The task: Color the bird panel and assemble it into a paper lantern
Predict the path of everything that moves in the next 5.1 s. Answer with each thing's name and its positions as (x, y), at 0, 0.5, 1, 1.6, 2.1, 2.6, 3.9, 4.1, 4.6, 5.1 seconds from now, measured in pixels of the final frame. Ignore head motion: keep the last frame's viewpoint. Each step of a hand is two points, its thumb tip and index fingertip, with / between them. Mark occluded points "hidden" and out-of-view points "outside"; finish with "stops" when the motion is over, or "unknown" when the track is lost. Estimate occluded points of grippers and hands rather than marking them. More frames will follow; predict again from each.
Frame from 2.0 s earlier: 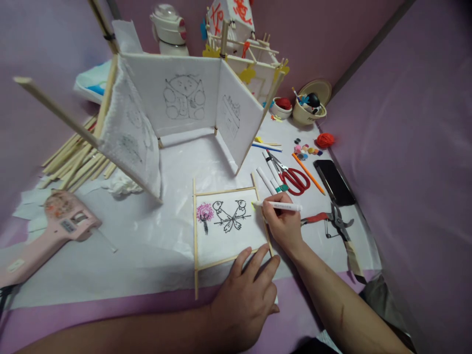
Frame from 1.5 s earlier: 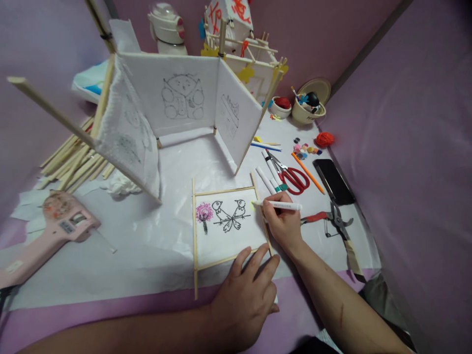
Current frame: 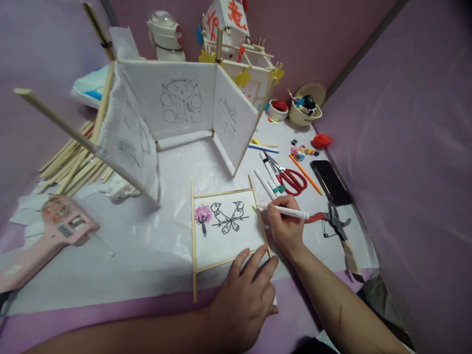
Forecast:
white marker with yellow tip: (283, 210) (280, 211) (279, 212) (281, 211) (326, 232) (323, 259) (287, 271) (288, 271) (292, 273) (289, 278)
white marker cap: hidden hidden hidden (275, 300) (278, 309) (265, 276) (259, 282) (260, 281) (263, 284) (263, 285)
left hand: (279, 311)/(268, 291) (279, 310)/(268, 290) (279, 310)/(267, 291) (279, 309)/(267, 290) (294, 335)/(274, 308) (277, 294)/(263, 289) (263, 290)/(269, 284) (263, 289)/(270, 285) (265, 293)/(268, 289) (269, 293)/(269, 290)
right hand: (271, 204)/(273, 210) (266, 206)/(271, 212) (265, 206)/(270, 214) (267, 205)/(269, 211) (319, 218)/(310, 232) (310, 252)/(305, 266) (270, 191)/(272, 192) (271, 193)/(271, 196) (278, 194)/(277, 197) (288, 179)/(286, 183)

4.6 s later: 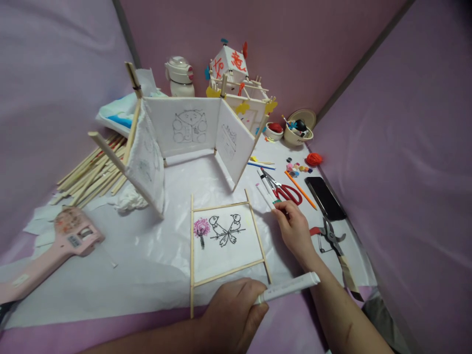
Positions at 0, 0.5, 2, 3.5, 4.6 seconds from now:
white marker with yellow tip: (288, 287) (286, 292) (303, 318) (301, 314) (301, 314)
white marker cap: (261, 298) (261, 300) (276, 312) stops
red pen: hidden (284, 189) (286, 212) (273, 220) (273, 221)
left hand: (263, 307)/(266, 304) (266, 307)/(267, 305) (275, 316)/(270, 308) stops
right hand: (275, 208)/(274, 211) (284, 194)/(282, 198) (269, 210)/(271, 209) (258, 217)/(262, 224) (259, 217)/(263, 225)

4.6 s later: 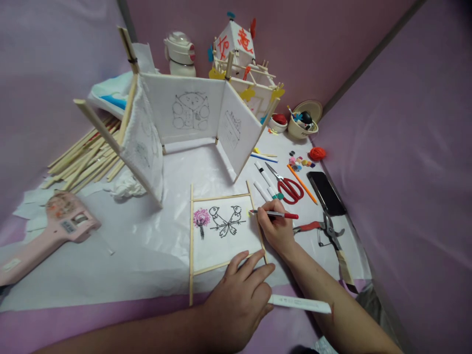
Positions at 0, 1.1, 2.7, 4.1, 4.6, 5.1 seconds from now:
white marker with yellow tip: (299, 304) (291, 285) (327, 219) (274, 207) stops
white marker cap: (274, 299) (261, 288) (272, 347) hidden hidden hidden
red pen: (275, 213) (306, 219) (298, 200) stops
left hand: (272, 305)/(268, 297) (265, 296)/(271, 296) outside (274, 320)/(260, 301) stops
right hand: (260, 209)/(264, 217) (284, 208)/(285, 212) (336, 202)/(320, 221) (269, 203)/(270, 207) stops

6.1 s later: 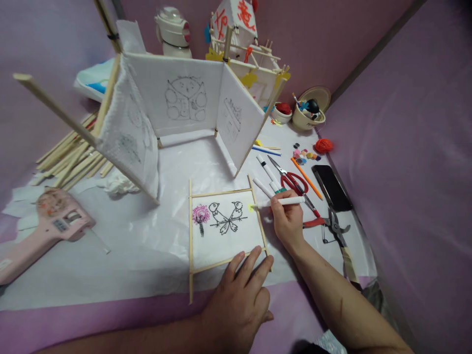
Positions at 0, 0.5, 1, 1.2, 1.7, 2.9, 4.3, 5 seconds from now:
right hand: (274, 198)/(275, 202) (269, 198)/(271, 202) (272, 200)/(273, 205) (271, 198)/(272, 202) (273, 199)/(273, 204) (273, 201)/(274, 207) (268, 205)/(270, 210) (267, 206)/(270, 210)

